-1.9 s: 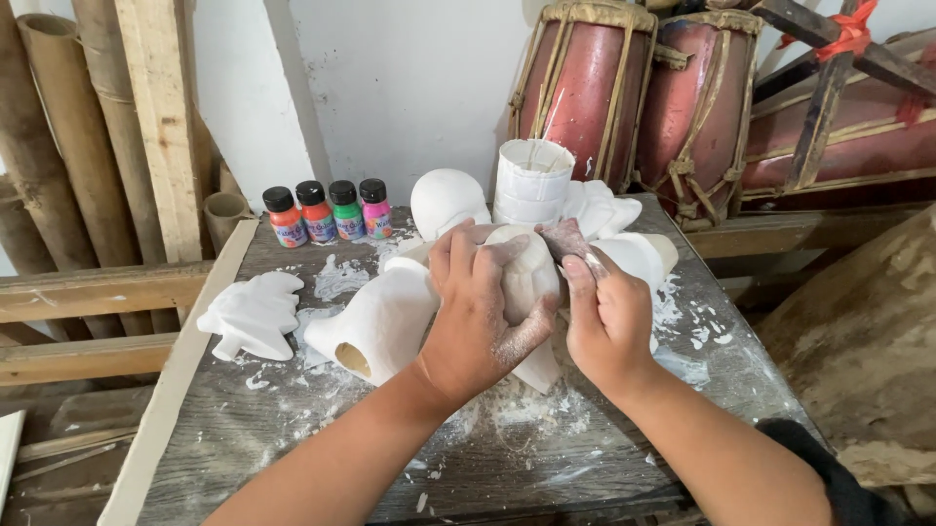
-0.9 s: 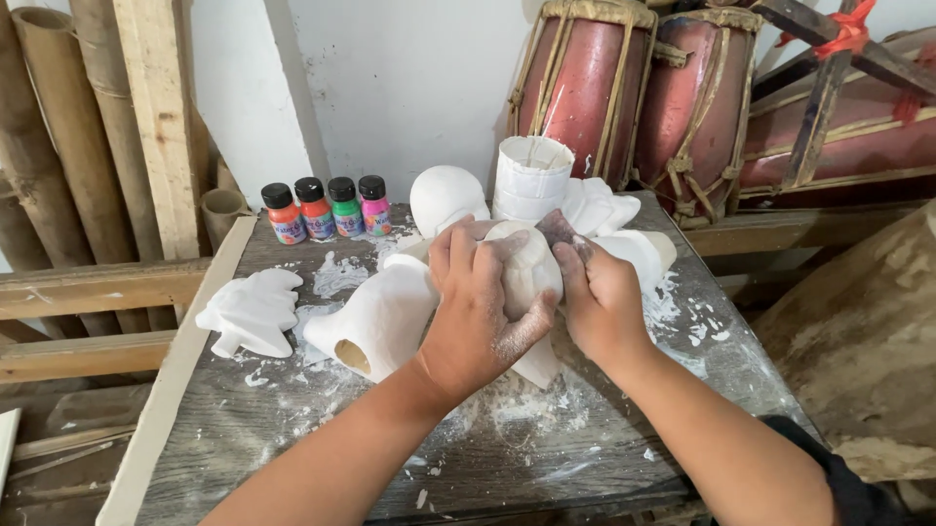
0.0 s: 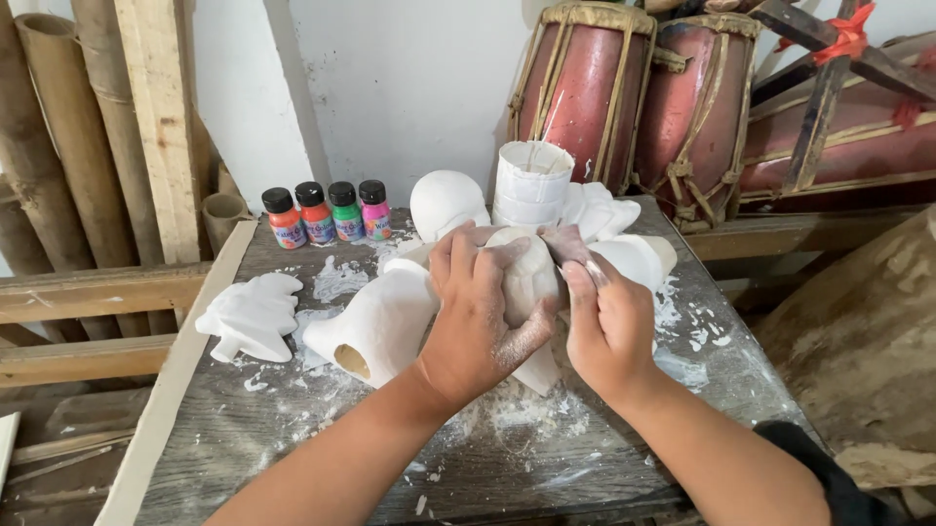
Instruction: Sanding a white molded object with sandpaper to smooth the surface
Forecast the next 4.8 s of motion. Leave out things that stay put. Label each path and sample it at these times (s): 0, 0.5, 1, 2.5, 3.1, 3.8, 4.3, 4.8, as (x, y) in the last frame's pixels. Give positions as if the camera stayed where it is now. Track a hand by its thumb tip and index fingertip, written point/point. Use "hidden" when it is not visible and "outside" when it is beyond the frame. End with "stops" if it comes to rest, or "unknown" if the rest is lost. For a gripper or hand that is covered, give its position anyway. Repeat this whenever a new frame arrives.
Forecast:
off-white carved puppet head with neck hole: (524, 294) (523, 293) (523, 295) (526, 294) (528, 300) (554, 312) (542, 304) (537, 303)
reddish-brown piece of sandpaper: (567, 245) (559, 239) (559, 239) (562, 241) (575, 249) (604, 238) stops
left hand: (550, 306)/(517, 253) (553, 303)/(510, 265) (552, 304)/(513, 260) (565, 313)/(514, 245) (569, 317)/(511, 240) (595, 361)/(540, 261) (571, 333)/(518, 261) (573, 328)/(518, 258)
right hand: (577, 258)/(568, 305) (563, 250)/(564, 289) (561, 255)/(559, 288) (564, 258)/(568, 299) (575, 255)/(548, 230) (607, 242)/(578, 227) (603, 242)/(571, 230) (580, 240)/(575, 256)

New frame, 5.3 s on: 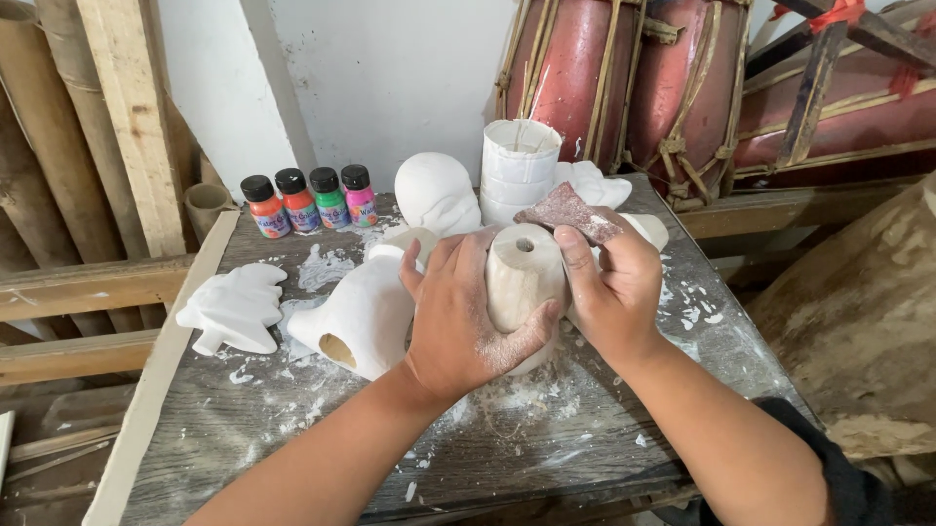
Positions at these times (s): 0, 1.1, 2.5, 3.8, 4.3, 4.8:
reddish-brown piece of sandpaper: (567, 215) (547, 241) (592, 209) (553, 244) (566, 242) (564, 241)
left hand: (565, 318)/(509, 241) (573, 334)/(520, 246) (573, 336)/(524, 249) (566, 327)/(518, 243) (576, 333)/(526, 242) (573, 334)/(525, 246)
right hand: (558, 222)/(549, 224) (569, 262)/(555, 298) (595, 218)/(593, 268) (556, 250)/(538, 255) stops

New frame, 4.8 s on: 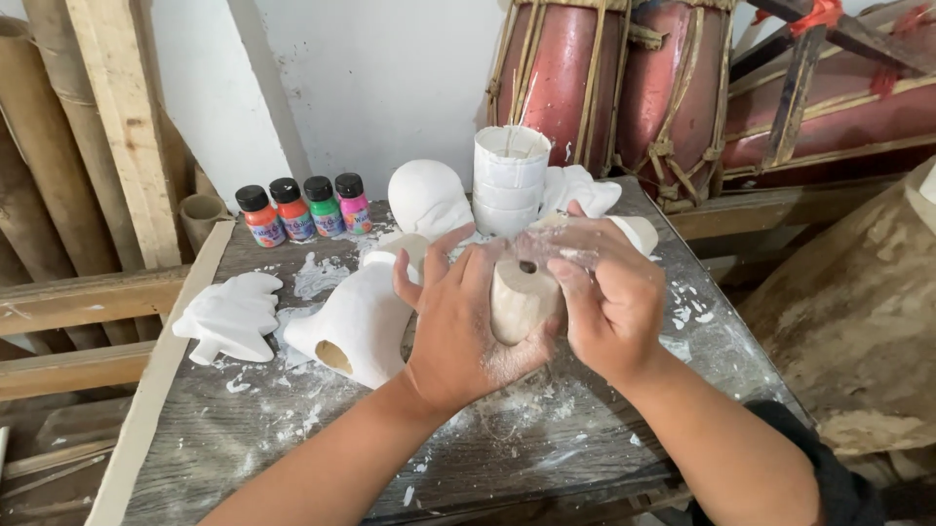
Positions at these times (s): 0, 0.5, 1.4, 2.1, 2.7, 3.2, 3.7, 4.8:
reddish-brown piece of sandpaper: (553, 245) (553, 248) (564, 228) (548, 246) (564, 228) (555, 237) (534, 242) (582, 254)
left hand: (563, 334)/(515, 250) (563, 333)/(513, 253) (560, 336)/(514, 252) (556, 336)/(514, 258) (555, 335)/(510, 251) (554, 330)/(508, 249) (563, 337)/(507, 259) (561, 347)/(532, 265)
right hand: (551, 257)/(533, 257) (555, 260)/(540, 266) (567, 242)/(550, 252) (554, 254)/(535, 265) (568, 237)/(564, 240) (560, 245)/(559, 249) (543, 256)/(539, 264) (584, 266)/(565, 266)

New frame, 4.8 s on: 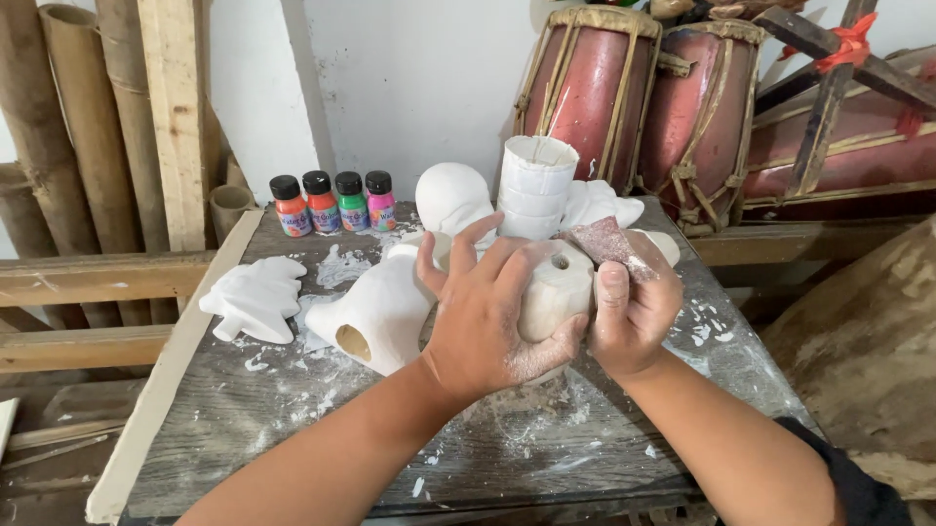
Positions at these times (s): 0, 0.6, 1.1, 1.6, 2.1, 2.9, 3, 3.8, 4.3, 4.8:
off-white carved puppet head with neck hole: (550, 300) (537, 307) (536, 306) (537, 303) (539, 301) (538, 305) (530, 304) (534, 304) (536, 305) (542, 306)
reddish-brown piece of sandpaper: (605, 245) (568, 242) (573, 257) (569, 235) (576, 234) (576, 250) (568, 271) (569, 258) (574, 252) (583, 238)
left hand: (583, 333)/(558, 251) (568, 317)/(538, 247) (567, 323)/(541, 255) (564, 317)/(538, 249) (568, 318)/(544, 250) (566, 321)/(545, 255) (560, 314)/(536, 254) (561, 318)/(533, 256) (565, 311)/(539, 251) (568, 314)/(548, 245)
right hand: (608, 256)/(588, 258) (590, 258)/(547, 226) (587, 253)/(547, 223) (582, 251)/(551, 215) (588, 253)/(550, 218) (597, 266)/(558, 234) (602, 285)/(564, 253) (601, 274)/(563, 246) (599, 270)/(559, 247) (596, 260)/(560, 218)

